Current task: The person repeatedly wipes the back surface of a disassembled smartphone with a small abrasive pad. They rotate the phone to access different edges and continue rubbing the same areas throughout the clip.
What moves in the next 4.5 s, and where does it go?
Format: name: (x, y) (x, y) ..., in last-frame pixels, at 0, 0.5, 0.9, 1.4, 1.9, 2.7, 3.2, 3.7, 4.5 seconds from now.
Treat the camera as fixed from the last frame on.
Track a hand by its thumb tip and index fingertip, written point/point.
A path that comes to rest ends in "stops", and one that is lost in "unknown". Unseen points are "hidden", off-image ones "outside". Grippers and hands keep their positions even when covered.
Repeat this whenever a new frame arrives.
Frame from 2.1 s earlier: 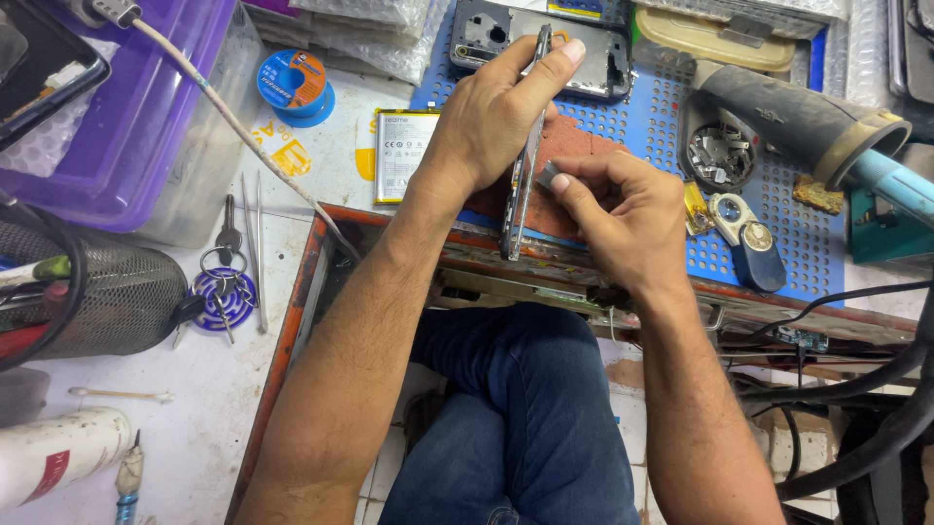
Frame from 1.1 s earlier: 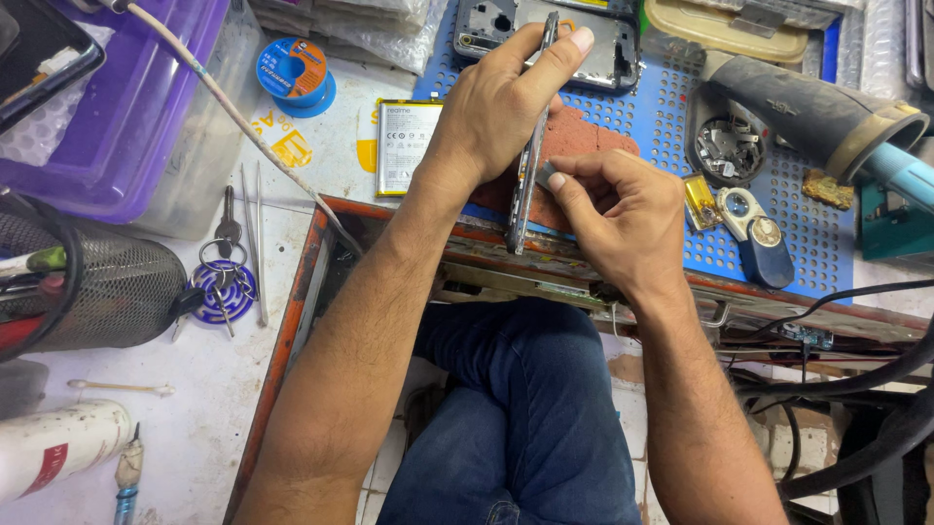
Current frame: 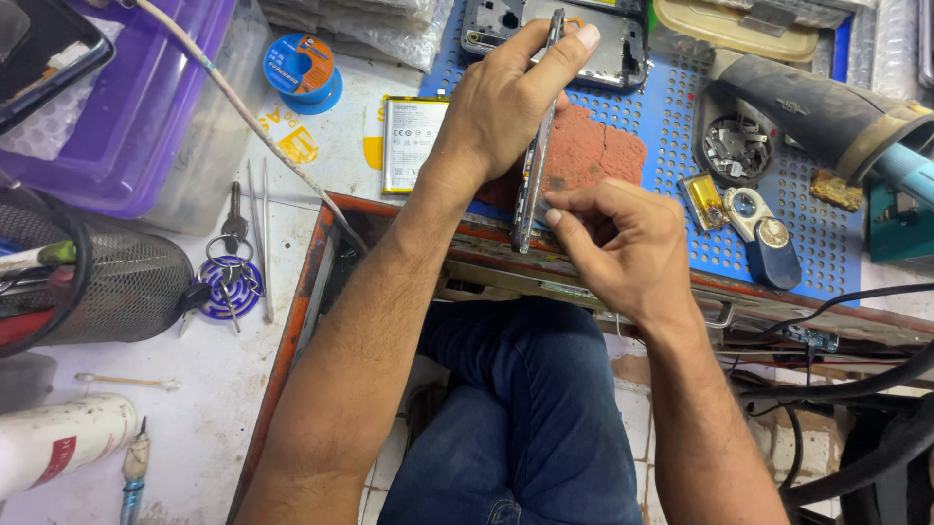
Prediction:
smartphone mid-frame, silver and black: (539, 133) (536, 134) (534, 133) (533, 136) (535, 136) (532, 135) (534, 134) (507, 116) (597, 161)
small grey scraper blade: (544, 211) (558, 174) (547, 167) (543, 174) (542, 193) (540, 208) (554, 217) (600, 190) (747, 514)
white toothbrush with green grip: (20, 261) (20, 261) (20, 261) (20, 261) (20, 261) (20, 261) (20, 261) (20, 261) (71, 202)
left hand: (580, 39)/(580, 65) (572, 39)/(578, 61) (572, 39)/(574, 67) (576, 41)/(571, 79) (573, 41)/(574, 73) (568, 40)/(576, 62) (567, 42)/(571, 67) outside (673, 87)/outside
right hand: (553, 214)/(554, 202) (569, 185)/(573, 161) (557, 174)/(561, 156) (557, 179)/(557, 159) (555, 194)/(556, 178) (551, 215)/(552, 197) (563, 219)/(561, 199) (613, 187)/(622, 172) outside

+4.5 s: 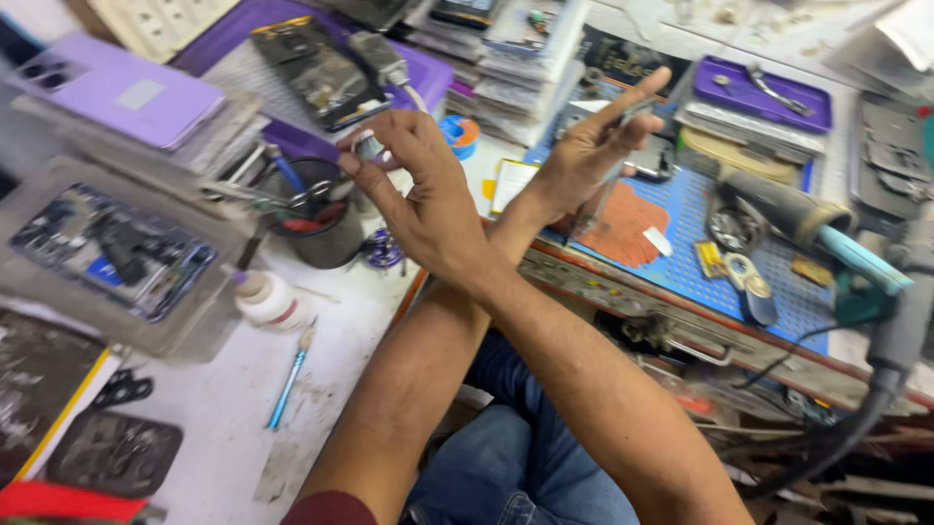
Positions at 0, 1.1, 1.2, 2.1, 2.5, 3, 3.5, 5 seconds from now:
smartphone mid-frame, silver and black: (606, 172) (577, 155) (576, 150) (579, 151) (557, 162) (548, 170) (553, 192) (529, 192)
white toothbrush with green grip: (365, 155) (642, 175) (610, 189) (617, 211) (606, 205) (604, 267) (613, 209) (600, 293)
left hand: (638, 126)/(659, 74) (584, 76)/(633, 57) (577, 68)/(629, 49) (566, 60)/(631, 51) (569, 55)/(616, 66) (564, 63)/(603, 81) (574, 89)/(613, 108) (506, 86)/(571, 91)
right hand: (348, 161)/(354, 126) (643, 199)/(646, 178) (624, 215)/(618, 194) (625, 238)/(617, 217) (617, 228)/(607, 206) (600, 261)/(588, 242) (625, 233)/(619, 211) (601, 302)/(581, 276)

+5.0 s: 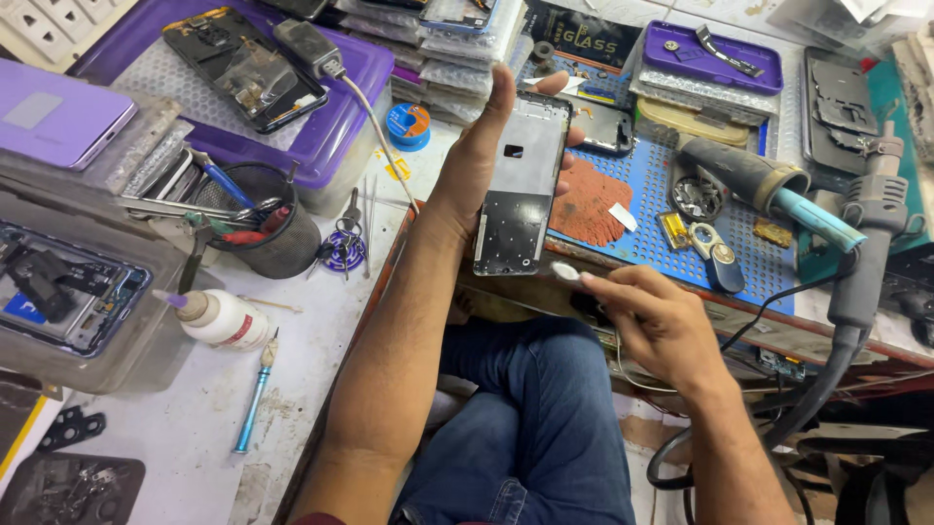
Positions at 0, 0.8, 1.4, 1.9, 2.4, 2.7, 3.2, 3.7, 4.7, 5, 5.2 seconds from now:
smartphone mid-frame, silver and black: (522, 185) (544, 181) (524, 182) (530, 200) (554, 217) stops
small grey scraper blade: (623, 217) (623, 217) (623, 217) (623, 217) (616, 207) (612, 207) (581, 182) (553, 159) (544, 165) (543, 179) (542, 186)
white toothbrush with green grip: (600, 287) (622, 254) (219, 146) (252, 148) stops
left hand: (491, 76)/(563, 78) (512, 98)/(555, 75) (483, 135)/(479, 99) (573, 222)/(474, 181) (593, 289)/(496, 251) (577, 303)/(489, 258) (562, 302)/(506, 227) (575, 296)/(508, 193) (575, 295)/(518, 198) stops
right hand: (601, 298)/(579, 271) (620, 268)/(609, 241) (191, 148)/(187, 124) (622, 209)/(634, 180) (625, 224)/(617, 204) (601, 215)/(615, 198) (616, 196)/(619, 181) (551, 156)/(554, 145) (541, 161)/(542, 154) (540, 175)/(540, 168) (538, 180)/(539, 173)

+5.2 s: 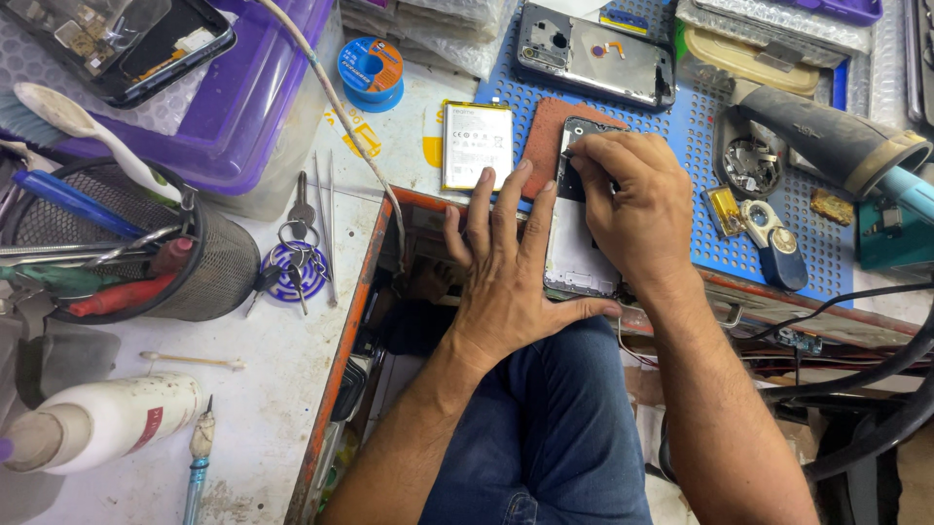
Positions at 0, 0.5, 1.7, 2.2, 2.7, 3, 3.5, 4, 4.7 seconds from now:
smartphone mid-frame, silver and black: (585, 209) (585, 209) (593, 191) (600, 181) stops
small grey scraper blade: (568, 155) (564, 186) (592, 185) (569, 172) (571, 191) (572, 176) (568, 174) (568, 188) (570, 177)
left hand: (616, 319)/(547, 185) (616, 322)/(546, 186) (612, 299)/(543, 186) (597, 292)/(545, 128) (599, 286)/(543, 126) stops
right hand: (576, 157)/(579, 148) (572, 185)/(575, 178) (602, 194)/(605, 178) (578, 175)/(583, 159) (586, 195)/(587, 179) (582, 181)/(585, 162) (583, 179)/(582, 166) (582, 193)/(584, 179) (582, 181)/(587, 166)

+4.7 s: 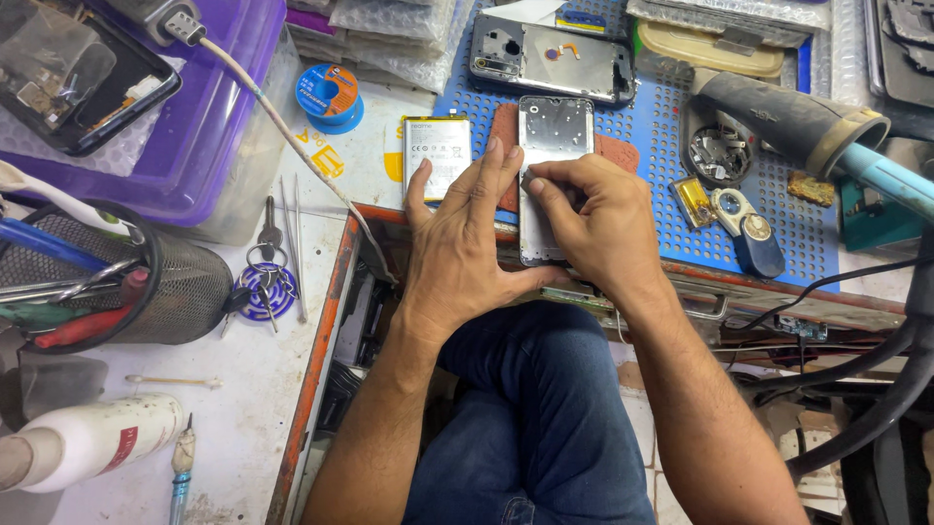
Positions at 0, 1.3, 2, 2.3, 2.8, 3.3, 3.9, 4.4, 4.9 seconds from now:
smartphone mid-frame, silver and black: (556, 179) (556, 177) (552, 177) (555, 179) (571, 177) (544, 162) (543, 159) (549, 157) (552, 160)
small grey scraper blade: (528, 182) (534, 180) (605, 152) (629, 238) (740, 106) (591, 168) (557, 173) (554, 185) (557, 177)
left hand: (567, 288)/(488, 139) (562, 282)/(488, 139) (564, 280)/(486, 142) (569, 290)/(488, 145) (539, 185)/(497, 80) (529, 205)/(525, 170) (530, 206)/(531, 172) stops
right hand: (535, 186)/(540, 170) (544, 185)/(545, 166) (600, 179)/(599, 150) (583, 246)/(627, 216) (684, 153)/(737, 92) (595, 179)/(601, 152) (569, 177)/(569, 161) (566, 189)/(564, 169) (571, 180)/(569, 165)

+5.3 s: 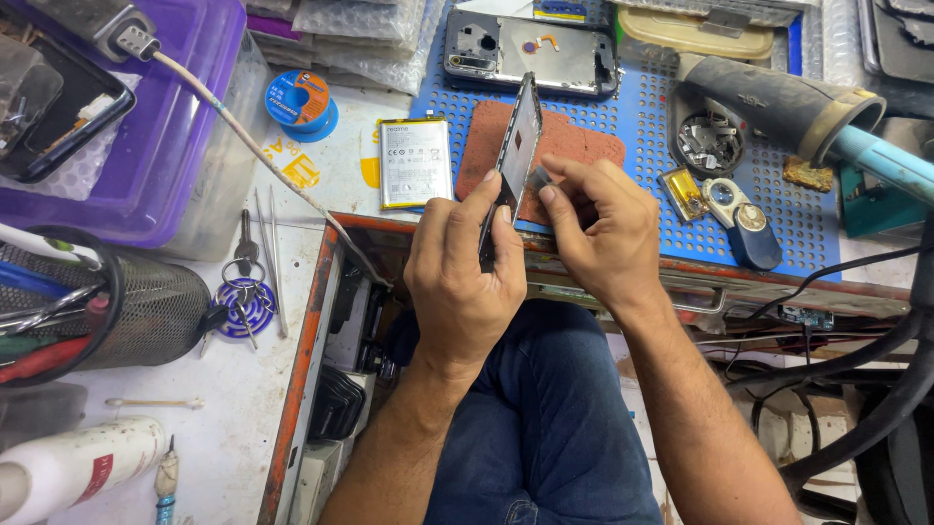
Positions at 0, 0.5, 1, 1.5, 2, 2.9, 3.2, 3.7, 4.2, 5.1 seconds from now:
smartphone mid-frame, silver and black: (512, 166) (514, 164) (520, 167) (521, 167) (518, 167) (513, 167) (515, 178) (510, 182) stops
small grey scraper blade: (539, 181) (531, 184) (536, 182) (536, 184) (533, 184) (527, 195) (555, 163) (544, 150) (541, 152) (532, 184)
left hand: (505, 211)/(495, 176) (505, 211)/(496, 176) (507, 212)/(502, 178) (508, 210)/(502, 177) (505, 211)/(497, 178) (502, 211)/(496, 177) (508, 226)/(501, 193) (500, 233)/(492, 200) stops
right hand: (549, 187)/(552, 158) (540, 192)/(537, 176) (545, 188)/(545, 175) (546, 187)/(546, 177) (542, 188)/(544, 174) (543, 195)/(539, 182) (560, 164)/(561, 148) (556, 151)/(554, 135) (552, 155)/(550, 143) (547, 183)/(543, 166)

